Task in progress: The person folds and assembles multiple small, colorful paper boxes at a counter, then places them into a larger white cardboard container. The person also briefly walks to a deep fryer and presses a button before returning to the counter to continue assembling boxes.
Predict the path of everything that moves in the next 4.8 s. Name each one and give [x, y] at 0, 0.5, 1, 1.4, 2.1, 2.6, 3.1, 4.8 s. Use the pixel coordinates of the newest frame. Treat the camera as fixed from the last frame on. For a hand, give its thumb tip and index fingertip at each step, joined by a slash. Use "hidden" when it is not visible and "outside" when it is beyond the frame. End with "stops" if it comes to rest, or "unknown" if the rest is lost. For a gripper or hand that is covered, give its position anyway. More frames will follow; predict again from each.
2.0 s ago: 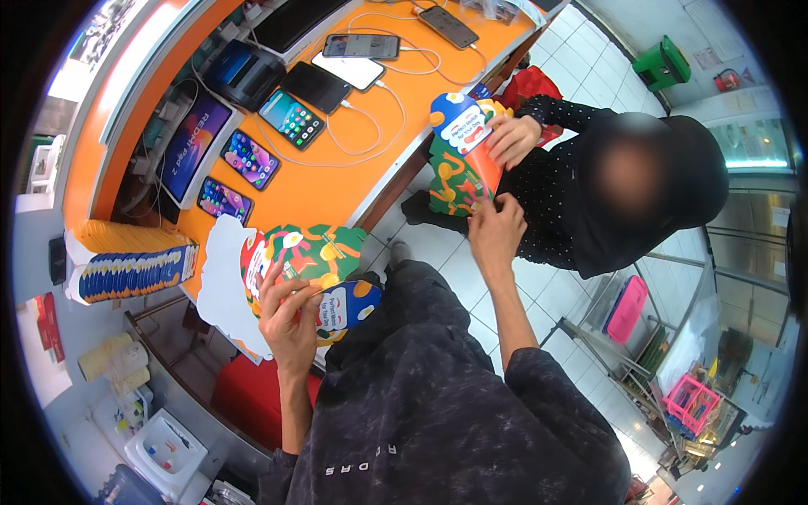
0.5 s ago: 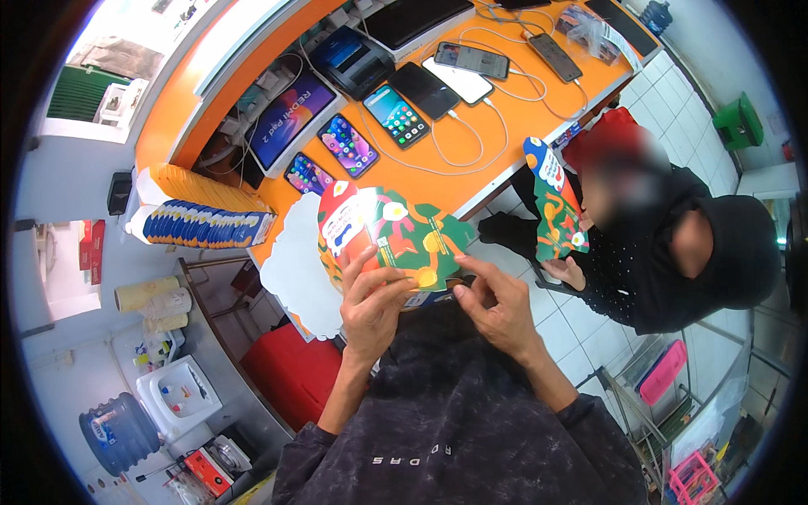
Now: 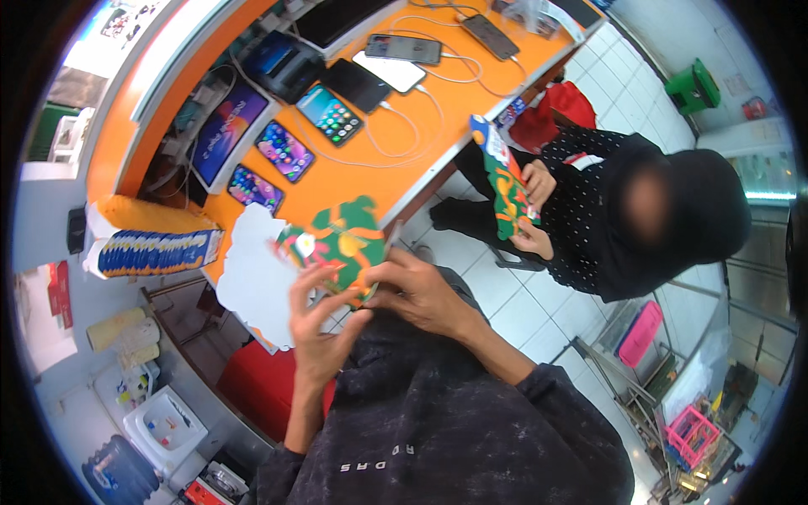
colorful printed paper box: [338, 246] [335, 310] [349, 313] [351, 312] [336, 308] [334, 320] stops
left hand: [363, 312]/[351, 289] [338, 331]/[344, 303] [348, 327]/[357, 299] [351, 332]/[362, 296] [329, 326]/[337, 287] [320, 334]/[332, 293] [314, 338]/[327, 300] [313, 336]/[328, 300]
right hand: [367, 303]/[367, 281] [371, 332]/[366, 307] [384, 311]/[384, 289] [387, 313]/[391, 298] [372, 311]/[370, 298] [365, 315]/[360, 298] [365, 317]/[362, 288] [365, 322]/[370, 289]

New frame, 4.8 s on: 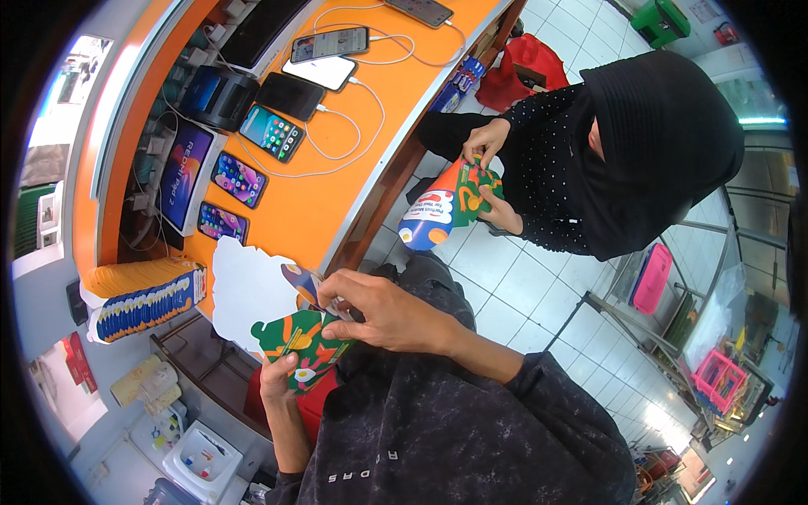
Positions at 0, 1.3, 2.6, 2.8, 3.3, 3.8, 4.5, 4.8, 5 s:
colorful printed paper box: [303, 341] [314, 338] [305, 337] [303, 337] [308, 333] [311, 309] [300, 298] [306, 306] [309, 314]
left hand: [291, 358]/[302, 319] [307, 350]/[315, 311] [295, 351]/[305, 315] [294, 352]/[304, 315] [300, 341]/[305, 306] [289, 292]/[303, 276] [262, 278]/[282, 263] [250, 290]/[271, 276] [249, 299]/[269, 283]
right hand: [326, 341]/[327, 306] [334, 321]/[330, 288] [332, 327]/[326, 297] [331, 328]/[325, 298] [333, 315]/[328, 290] [324, 272]/[329, 248] [325, 347]/[296, 308] [359, 271]/[360, 241] [469, 207]/[478, 190]

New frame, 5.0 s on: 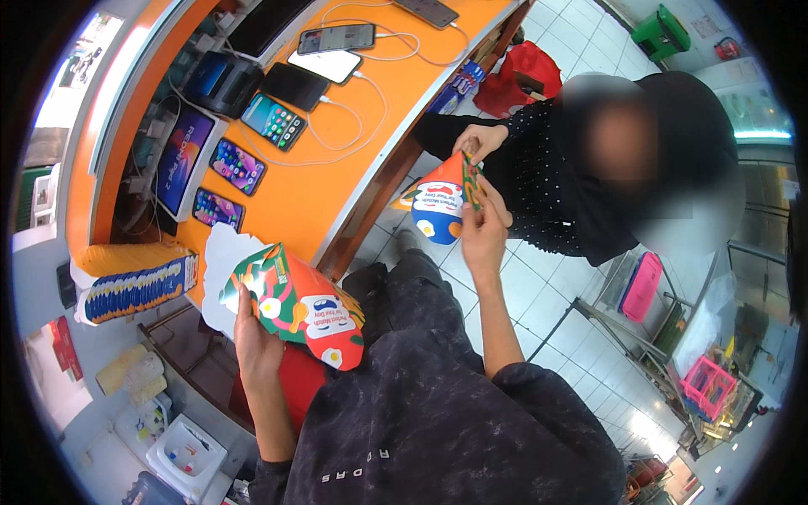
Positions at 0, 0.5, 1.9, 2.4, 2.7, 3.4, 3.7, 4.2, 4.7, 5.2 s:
colorful printed paper box: [300, 303] [295, 310] [306, 286] [293, 285] [292, 288] [289, 286] stops
left hand: [241, 285]/[262, 271] [239, 287]/[259, 275] [293, 287]/[297, 267] [297, 294]/[295, 275] [294, 294]/[294, 274] [291, 294]/[292, 275] stops
right hand: [465, 203]/[474, 187] [478, 195]/[471, 191] [333, 337]/[313, 310] [325, 330]/[319, 314] [323, 330]/[317, 313] [322, 333]/[313, 315] stops

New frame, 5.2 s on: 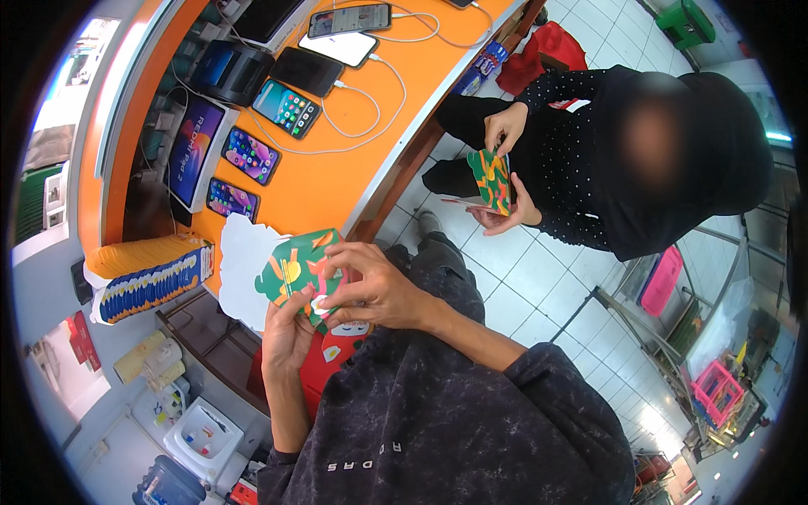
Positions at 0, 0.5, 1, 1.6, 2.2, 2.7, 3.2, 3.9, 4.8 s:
colorful printed paper box: [303, 278] [307, 279] [269, 268] [278, 196] [278, 182] stops
colorful printed paper box: [487, 184] [487, 184] [487, 184] [487, 184] [500, 148] [539, 178] [427, 125] [420, 130] [430, 113]
left hand: [302, 287]/[306, 268] [301, 288]/[301, 267] [261, 285]/[254, 263] [323, 219]/[307, 192] [414, 182]/[426, 156] [430, 220]/[468, 198] [395, 215]/[389, 167] [378, 209]/[383, 182] [383, 204]/[389, 186]
right hand: [335, 330]/[327, 311] [334, 333]/[324, 307] [469, 231]/[469, 226] [473, 196]/[475, 201] [476, 190]/[458, 181] [471, 225]/[459, 209] [412, 198]/[393, 196] [392, 199]/[398, 176] [406, 190]/[402, 174]

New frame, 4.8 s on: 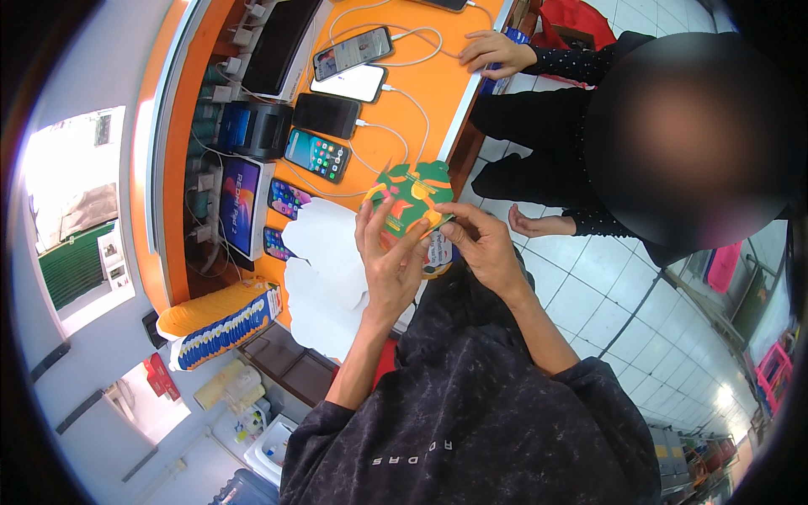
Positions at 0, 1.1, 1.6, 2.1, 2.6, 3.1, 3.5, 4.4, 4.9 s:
colorful printed paper box: [414, 212] [422, 266] [431, 272] [432, 267] [429, 268] [434, 269] [433, 267] [442, 229] [473, 212]
left hand: [424, 243]/[426, 226] [420, 273]/[425, 260] [425, 276]/[433, 262] [424, 265]/[432, 252] [425, 264]/[436, 251] [427, 263]/[436, 251] [428, 266]/[439, 252] [459, 286]/[467, 271] [470, 315]/[487, 278]
right hand: [440, 232]/[436, 213] [453, 263]/[452, 250] [458, 268]/[459, 253] [463, 267]/[451, 251] [462, 260]/[463, 250] [465, 257]/[463, 248] [460, 262]/[463, 228] [511, 196]/[518, 179] [513, 208]/[520, 176]

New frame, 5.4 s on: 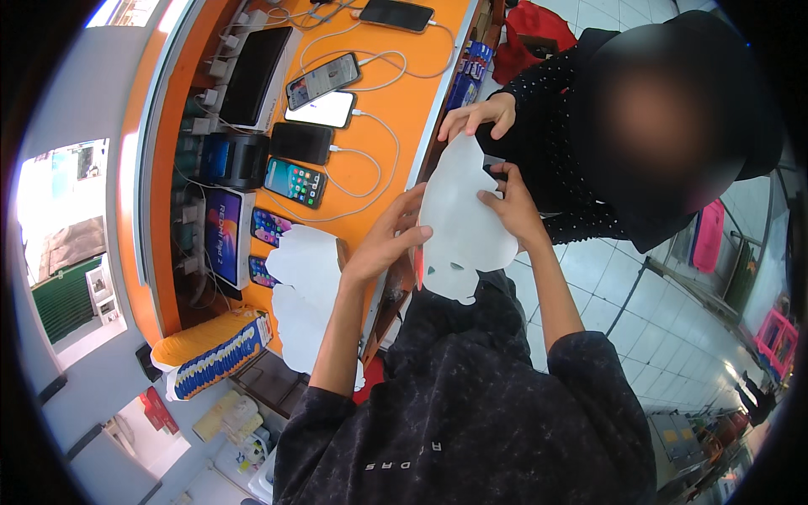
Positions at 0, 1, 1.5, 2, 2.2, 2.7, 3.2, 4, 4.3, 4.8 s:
colorful printed paper box: [307, 263] [307, 263] [307, 263] [307, 263] [307, 263] [272, 292] [227, 353] [241, 426] [234, 446] [242, 455]
colorful printed paper box: [462, 221] [477, 198] [471, 174] [468, 187] [453, 192] stops
left hand: [431, 230]/[419, 191] [477, 220]/[473, 183] [475, 203]/[477, 176] [458, 211]/[452, 182] [396, 258]/[384, 238] [346, 318]/[330, 312] [340, 343]/[310, 324] [349, 357]/[314, 337] [363, 350]/[324, 337] [365, 356]/[337, 345]
right hand: [481, 191]/[493, 167] [486, 215]/[476, 208] [483, 199]/[479, 193] [497, 189]/[507, 166] [501, 182]/[514, 153] [346, 264]/[351, 219] [369, 274]/[364, 237] [358, 351]/[348, 337] [360, 358]/[352, 345] [369, 354]/[355, 343]

